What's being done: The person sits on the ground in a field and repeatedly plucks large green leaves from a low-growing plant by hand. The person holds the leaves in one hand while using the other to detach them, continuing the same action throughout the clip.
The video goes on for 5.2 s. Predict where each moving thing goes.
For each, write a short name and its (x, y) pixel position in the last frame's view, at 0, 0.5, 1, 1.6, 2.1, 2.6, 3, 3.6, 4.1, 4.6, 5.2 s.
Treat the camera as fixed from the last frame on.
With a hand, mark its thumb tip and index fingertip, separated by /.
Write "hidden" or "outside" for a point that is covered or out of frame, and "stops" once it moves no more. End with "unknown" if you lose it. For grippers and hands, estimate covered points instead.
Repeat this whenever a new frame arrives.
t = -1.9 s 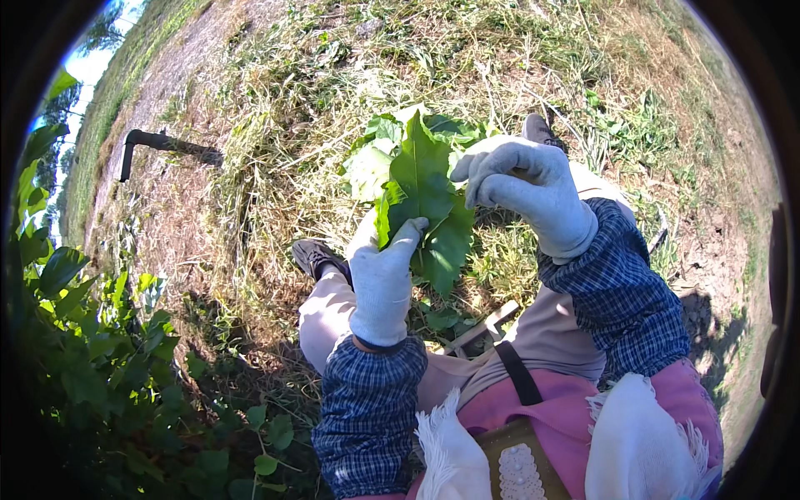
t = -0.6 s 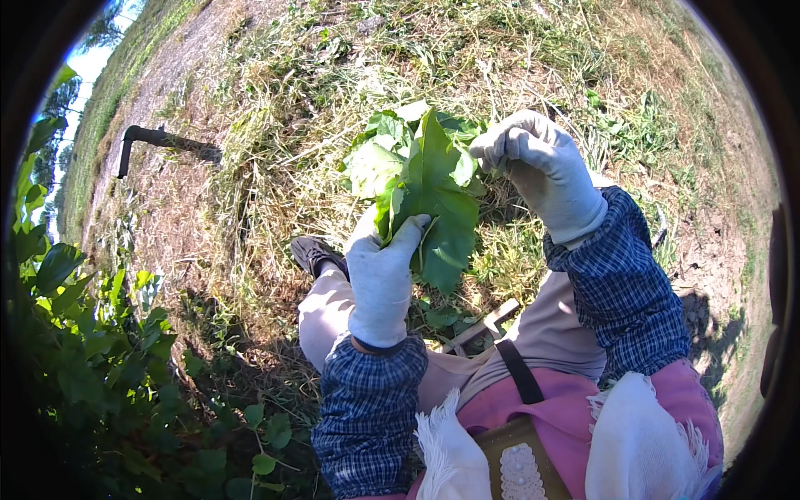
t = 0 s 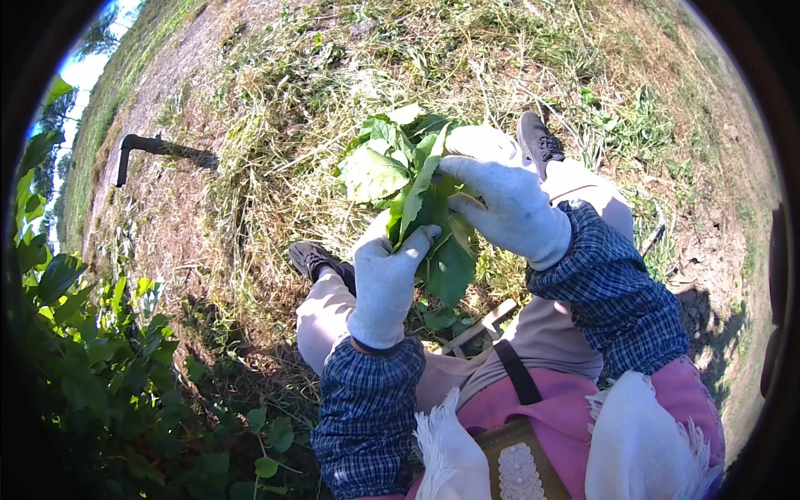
bunch of green leaves: (431, 219) (442, 230) (434, 221) (447, 232) (399, 240) (453, 257) (463, 254) (460, 261) (457, 259) (455, 276) (455, 270)
left hand: (429, 228)/(428, 214) (433, 230)/(430, 205) (413, 232)/(422, 221) (431, 239)/(429, 220) (385, 231)/(387, 215) (453, 235)/(455, 222) (463, 233)/(461, 226) (459, 237)/(457, 236) (442, 240)/(445, 229) (451, 250)/(456, 234) (455, 243)/(457, 235)
right hand: (453, 198)/(436, 174) (463, 189)/(452, 176) (524, 116)/(505, 122) (464, 180)/(475, 183) (494, 155)/(494, 145) (462, 239)/(447, 217) (469, 230)/(466, 213) (454, 221)/(452, 217) (461, 221)/(454, 201) (441, 244)/(438, 225) (443, 219)/(441, 211)

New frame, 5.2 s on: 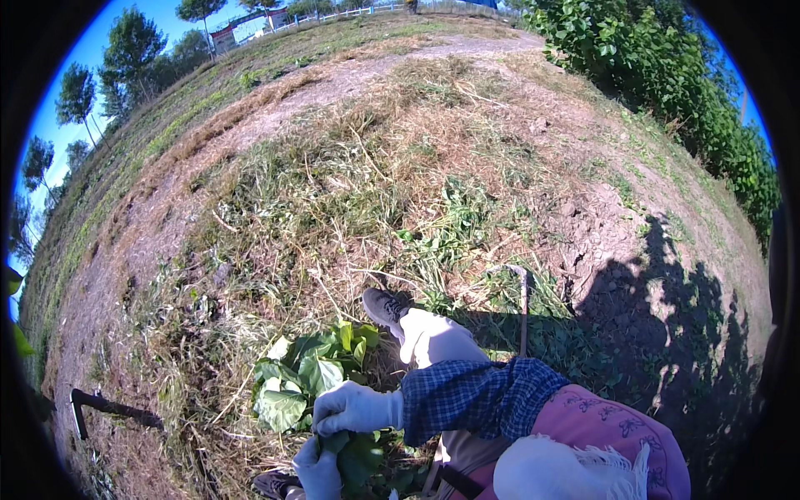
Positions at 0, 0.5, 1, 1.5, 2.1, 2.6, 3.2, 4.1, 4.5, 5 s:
bunch of green leaves: (351, 454) (341, 451) (341, 450) (337, 449) (335, 444) (329, 447) (337, 446) (344, 450) stops
left hand: (339, 438)/(339, 432) (322, 439)/(323, 433) (323, 439)/(324, 433) (315, 440)/(317, 433) (314, 440)/(316, 434) (309, 441)/(310, 433) (320, 439)/(319, 432) (323, 438)/(325, 433) stops
right hand: (322, 429)/(319, 423) (329, 428)/(326, 416) (333, 428)/(330, 417) (330, 425)/(325, 414) (323, 409)/(319, 403) (320, 416)/(313, 402) (327, 417)/(321, 411) (331, 439)/(316, 426) (327, 431)/(320, 422) (327, 423)/(322, 417)

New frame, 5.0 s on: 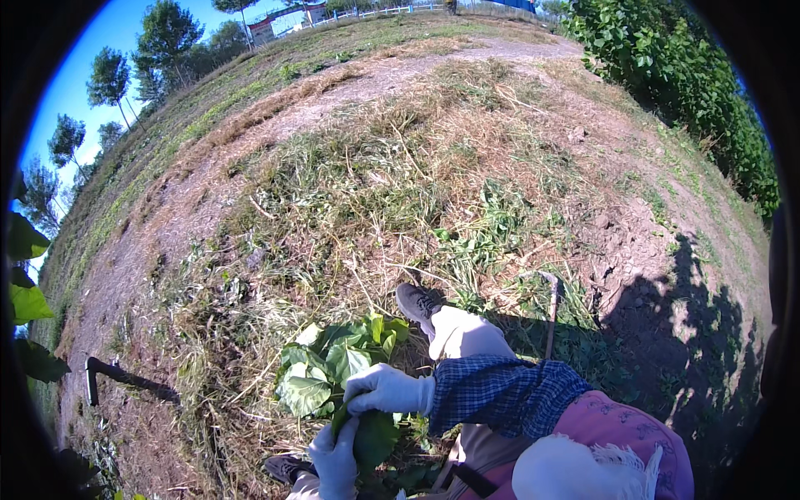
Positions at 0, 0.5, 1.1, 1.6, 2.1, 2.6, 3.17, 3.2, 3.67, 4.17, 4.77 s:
left hand: (354, 422)/(354, 414) (352, 423)/(353, 420) (351, 425)/(350, 420) (352, 432)/(351, 430) stops
right hand: (353, 410)/(348, 404) (350, 405)/(343, 403) (345, 353)/(344, 362) (353, 438)/(334, 420) (348, 422)/(340, 412) (349, 430)/(342, 422) (343, 418)/(338, 418) (342, 418)/(338, 417) (345, 388)/(340, 391) (354, 428)/(345, 419) (345, 410)/(339, 409)

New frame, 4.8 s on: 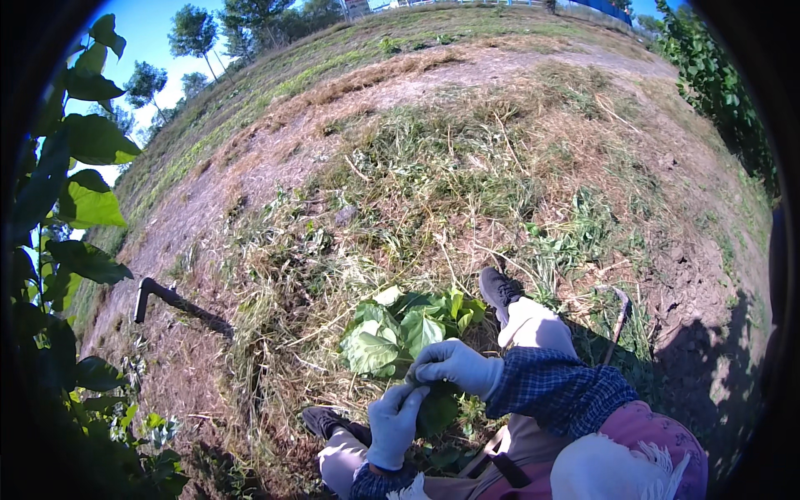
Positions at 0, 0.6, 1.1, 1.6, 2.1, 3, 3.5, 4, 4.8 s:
bunch of green leaves: (432, 405) (430, 404) (433, 406) (431, 405) (432, 404) (402, 378) (403, 385) (408, 388) (409, 389)
left hand: (422, 392)/(420, 393) (412, 393)/(410, 389) (417, 391)/(415, 389) (414, 390)/(413, 390) (413, 387)/(412, 384) (421, 382)/(418, 375) (408, 381)/(410, 378) (410, 385)/(409, 382) (409, 387)/(407, 379)
right hand: (419, 370)/(413, 368) (422, 386)/(412, 373) (425, 389)/(419, 378) (420, 385)/(415, 380) (420, 380)/(414, 376) (414, 369)/(408, 365) (412, 377)/(405, 372) (421, 382)/(416, 372) (426, 383)/(420, 374)

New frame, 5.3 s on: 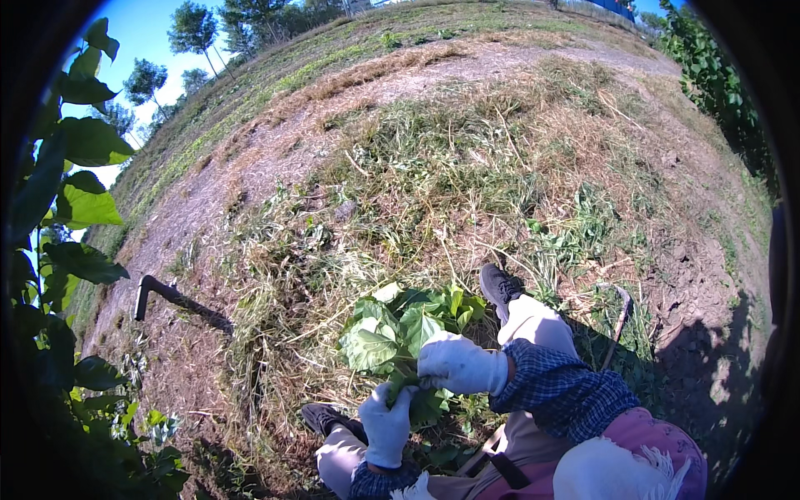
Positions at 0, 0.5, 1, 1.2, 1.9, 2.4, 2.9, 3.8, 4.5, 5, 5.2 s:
bunch of green leaves: (410, 392) (401, 387) (398, 384) (397, 381) (402, 385) (408, 381) (402, 379) (401, 388) (403, 395) (407, 391) (411, 388)
left hand: (408, 389)/(403, 387) (393, 386)/(390, 383) (401, 387)/(398, 379) (408, 386)/(403, 380) (413, 389)/(410, 378) (417, 384)/(415, 372) (413, 378)/(414, 366) (409, 386)/(409, 370) (409, 391)/(413, 384) (416, 388)/(421, 384) (422, 388)/(425, 385)
right hand: (426, 388)/(424, 377) (424, 365)/(422, 354) (417, 395)/(427, 385) (418, 391)/(423, 383) (421, 396)/(418, 386) (428, 387)/(423, 378) (426, 378)/(427, 368) (417, 379)/(415, 377) (431, 345)/(426, 346) (425, 351)/(414, 351) (419, 362)/(412, 362)

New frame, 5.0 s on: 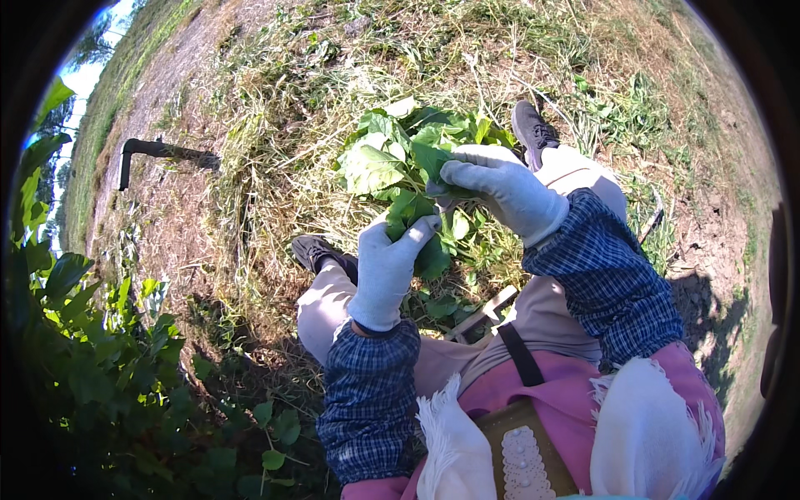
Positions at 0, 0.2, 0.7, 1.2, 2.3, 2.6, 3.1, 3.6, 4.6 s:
bunch of green leaves: (416, 225) (423, 221) (425, 220) (422, 215) (417, 210) (421, 209) (417, 227) (418, 228) (437, 235)
left hand: (429, 222)/(435, 218) (437, 223)/(441, 220) (440, 222)/(444, 215) (444, 217)/(442, 210) (426, 212)/(429, 206) (437, 217)/(440, 210) (430, 220)/(433, 219) (401, 207)/(416, 215) (429, 225)/(431, 229)
right hand: (450, 172)/(431, 171) (439, 186)/(428, 186) (437, 192)/(433, 193) (453, 163)/(439, 158) (431, 205)/(427, 195) (435, 201)/(431, 192) (461, 159)/(451, 153) (434, 215)/(436, 211) (429, 218)/(422, 197)

